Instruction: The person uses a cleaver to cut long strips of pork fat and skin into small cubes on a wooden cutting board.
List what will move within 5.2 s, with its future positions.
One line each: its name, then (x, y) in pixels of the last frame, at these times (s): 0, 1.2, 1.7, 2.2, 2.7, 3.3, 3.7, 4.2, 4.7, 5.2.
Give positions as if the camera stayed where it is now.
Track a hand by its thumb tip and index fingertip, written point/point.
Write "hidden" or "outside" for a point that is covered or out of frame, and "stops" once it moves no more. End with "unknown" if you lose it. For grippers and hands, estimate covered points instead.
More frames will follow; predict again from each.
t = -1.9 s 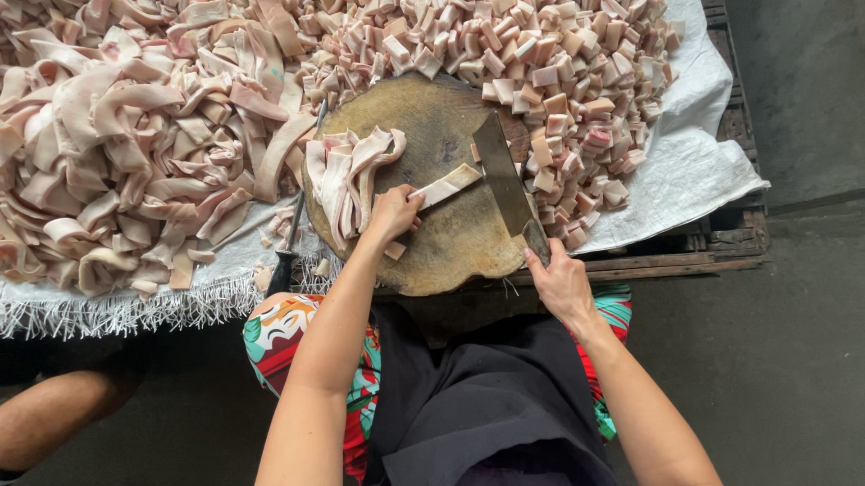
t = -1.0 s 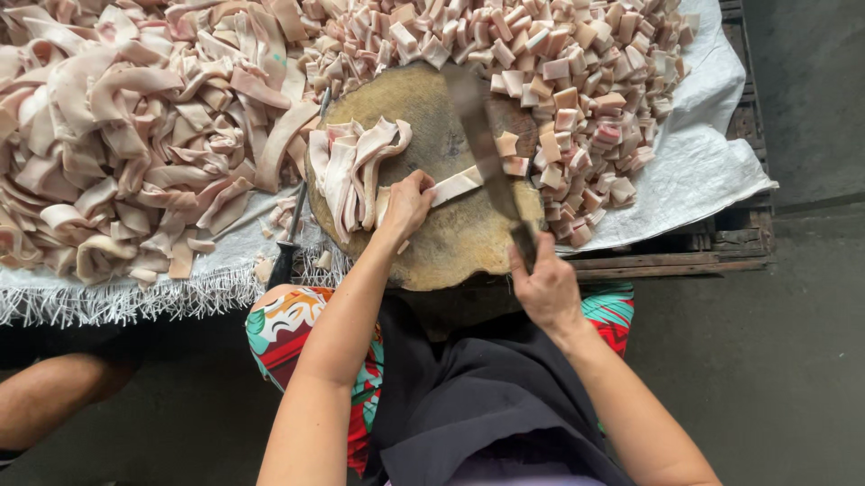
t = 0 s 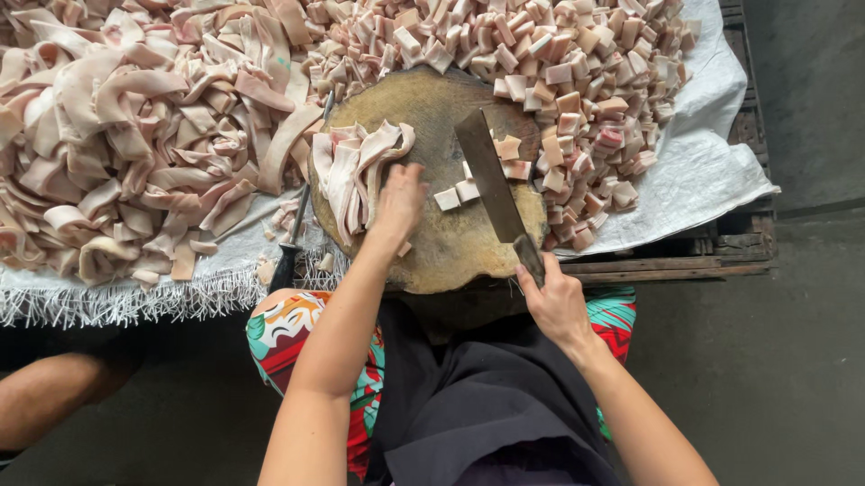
metal cleaver: (496, 186) (513, 203) (473, 158) (481, 125) (479, 124) (487, 152) (475, 227) (499, 192) (487, 88) (487, 122)
long curved pork skin strip: (373, 161) (373, 161) (373, 161) (373, 161) (373, 161) (373, 161) (382, 153) (437, 201) stops
left hand: (422, 187)/(417, 171) (459, 242)/(448, 221) (433, 212)/(426, 203) (439, 206)/(432, 200) (443, 202)/(440, 195) (423, 179)/(424, 162) (371, 174)/(368, 167) (405, 211)/(396, 197) (405, 220)/(396, 206) (407, 214)/(402, 205)
right hand: (520, 267)/(530, 260) (540, 269)/(554, 269) (497, 231)/(517, 227) (500, 224)/(515, 225) (502, 220)/(516, 216) (510, 238)/(523, 239) (512, 286)/(527, 282) (526, 256)/(543, 252) (508, 208)/(521, 204) (509, 206)/(524, 209)

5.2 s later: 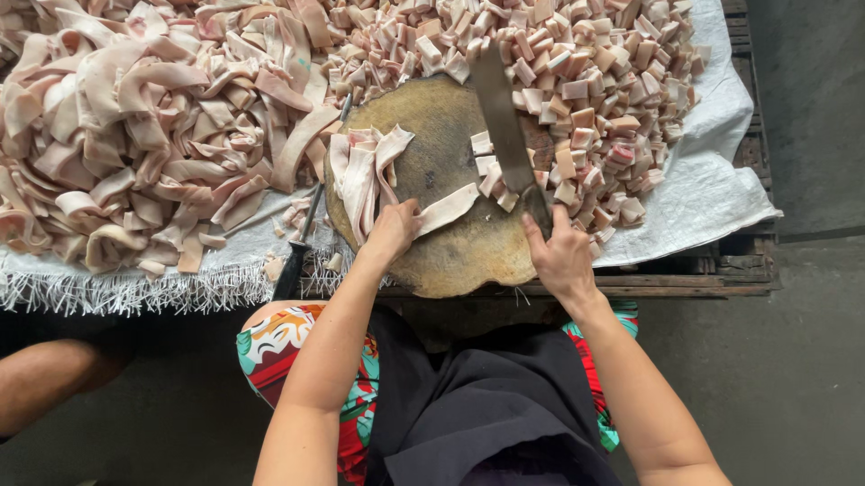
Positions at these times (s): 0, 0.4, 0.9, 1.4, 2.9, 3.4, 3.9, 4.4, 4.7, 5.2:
metal cleaver: (507, 135) (463, 184) (493, 126) (506, 101) (474, 255) (507, 190) (514, 190) (507, 168) (479, 169) (510, 102)
long pork skin strip: hidden hidden hidden hidden (379, 162) (368, 161) (458, 216) (444, 220) stops
left hand: (420, 222)/(415, 212) (417, 219)/(411, 210) (443, 215)/(432, 209) (445, 212)/(437, 207) (395, 181)/(374, 164) (386, 179)/(386, 166) (427, 238)/(409, 224) (399, 238)/(396, 230) stops
right hand: (526, 219)/(540, 223) (492, 246)/(511, 242) (510, 229)/(524, 228) (520, 218)/(533, 217) (521, 310)/(533, 301) (531, 254)/(547, 253) (531, 256)/(545, 253) (526, 240)/(540, 232) (502, 238)/(516, 232) (525, 212)/(537, 204)

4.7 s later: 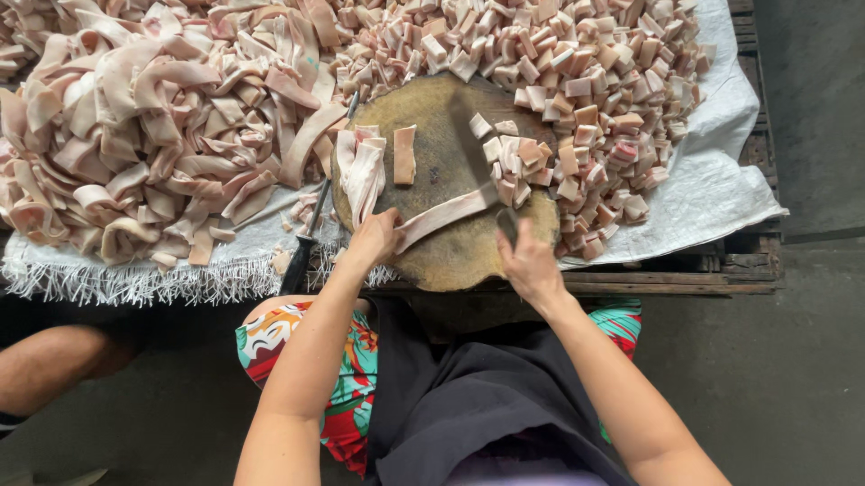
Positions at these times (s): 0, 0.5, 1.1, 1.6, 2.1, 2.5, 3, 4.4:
metal cleaver: (480, 165) (510, 98) (467, 175) (470, 159) (503, 140) (474, 177) (492, 223) (468, 168)
left hand: (402, 232)/(398, 223) (403, 230)/(400, 221) (402, 228)/(396, 218) (401, 230)/(395, 223) (428, 210)/(424, 202) (419, 212)/(416, 205) (411, 213)/(411, 210) (413, 197)/(416, 193)
right hand: (501, 233)/(516, 228) (524, 206)/(536, 199) (497, 238)/(517, 232) (490, 219)/(508, 213) (526, 221)/(540, 216) (496, 240)/(516, 234) (515, 289)/(535, 281) (495, 230)/(512, 228)

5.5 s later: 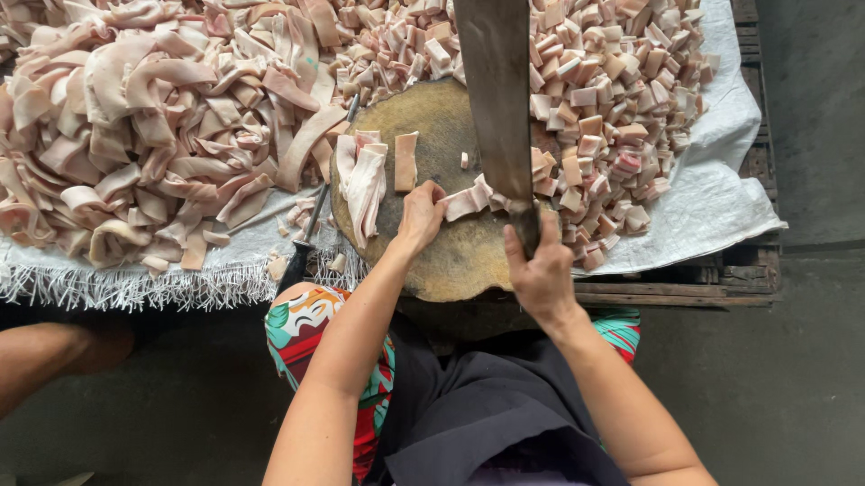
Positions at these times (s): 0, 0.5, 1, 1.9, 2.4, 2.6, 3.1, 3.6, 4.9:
metal cleaver: (499, 111) (493, 162) (484, 204) (455, 184) (449, 155) (443, 176) (476, 220) (503, 176) (473, 173)
short tan pork skin strip: (406, 161) (406, 161) (404, 150) (448, 210) (448, 206) (440, 205) hidden hidden hidden
pinkish pork fat strip: hidden hidden hidden hidden hidden hidden (344, 162) (343, 162) (442, 214)
left hand: (443, 202)/(440, 196) (433, 183)/(421, 171) (405, 178)/(403, 170) (430, 216)/(421, 213) (433, 207)/(427, 204) (431, 208)/(425, 204) (360, 167)/(355, 156) (353, 180)/(357, 178) (417, 219)/(408, 214)
right hand: (509, 234)/(525, 227) (510, 247)/(520, 249) (515, 268)/(529, 267) (477, 246)/(495, 244) (472, 242)/(490, 236) (474, 247)/(493, 244) (521, 287)/(532, 278) (528, 240)/(545, 238) (501, 236)/(517, 236)

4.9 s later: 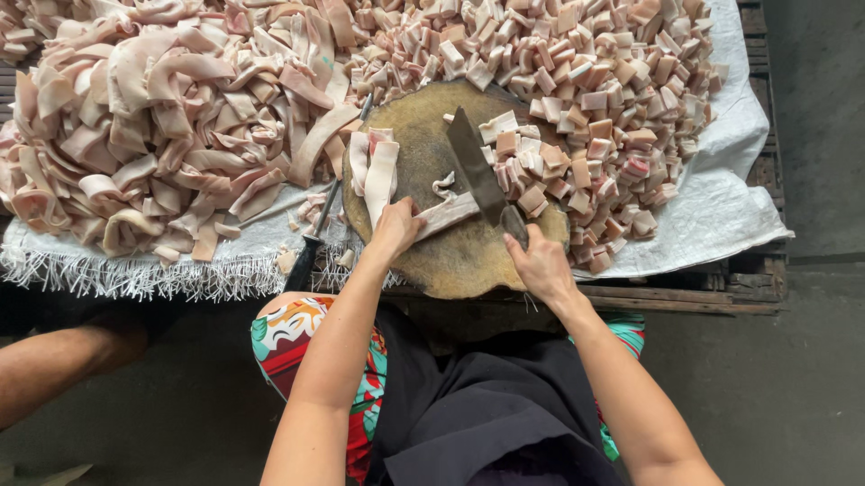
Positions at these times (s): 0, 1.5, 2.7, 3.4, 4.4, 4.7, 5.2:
metal cleaver: (480, 173) (478, 107) (468, 181) (508, 181) (483, 141) (461, 177) (478, 113)
wide white pork fat strip: (380, 180) (380, 180) (377, 172) (431, 176) (429, 207) (440, 208) (443, 208)
left hand: (423, 218)/(414, 212) (428, 211)/(421, 206) (401, 202)/(383, 180) (420, 184)/(426, 175) (407, 209)/(404, 202) (420, 211)/(410, 205) (425, 211)/(416, 206)
right hand: (506, 235)/(521, 235) (498, 225)/(510, 224) (501, 260)/(517, 259) (530, 249)/(545, 247) (507, 219)/(522, 218) (483, 235)/(502, 234) (496, 222)/(507, 226)

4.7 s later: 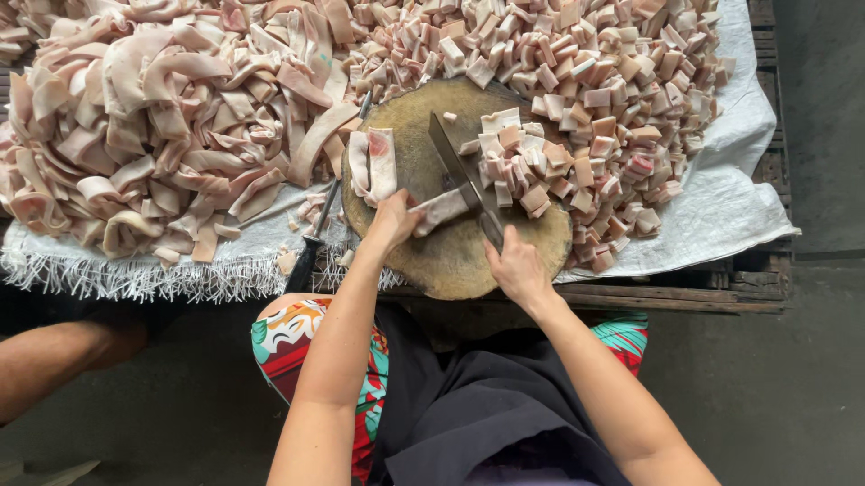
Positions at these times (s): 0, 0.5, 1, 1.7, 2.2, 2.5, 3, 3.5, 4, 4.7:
metal cleaver: (464, 178) (481, 115) (493, 108) (475, 115) (478, 175) (481, 189) (486, 126) (489, 158) (469, 216) (495, 197)
wide white pork fat strip: (442, 209) (445, 209) (449, 209) (452, 208) (462, 210) (466, 216) (470, 209) (462, 209) hidden hidden
folded pork strip with red spot: (372, 165) (372, 165) (372, 165) (372, 165) (372, 165) (372, 165) (372, 165) (372, 165) (368, 164) (401, 196)
left hand: (422, 212)/(412, 206) (427, 212)/(418, 207) (434, 211)/(428, 207) (436, 210)/(431, 206) (423, 222)/(462, 195) (445, 227)/(463, 202) (459, 222)/(450, 201) (442, 211)/(440, 204) (389, 197)/(365, 177) (405, 209)/(406, 213)
right hand: (486, 238)/(505, 236) (499, 225)/(510, 229) (513, 222)/(526, 221) (493, 231)/(505, 235) (501, 244)/(518, 245) (509, 254)/(526, 254) (503, 238)/(517, 232) (509, 236)/(517, 243) (503, 276)/(519, 272) (518, 266)/(537, 265)

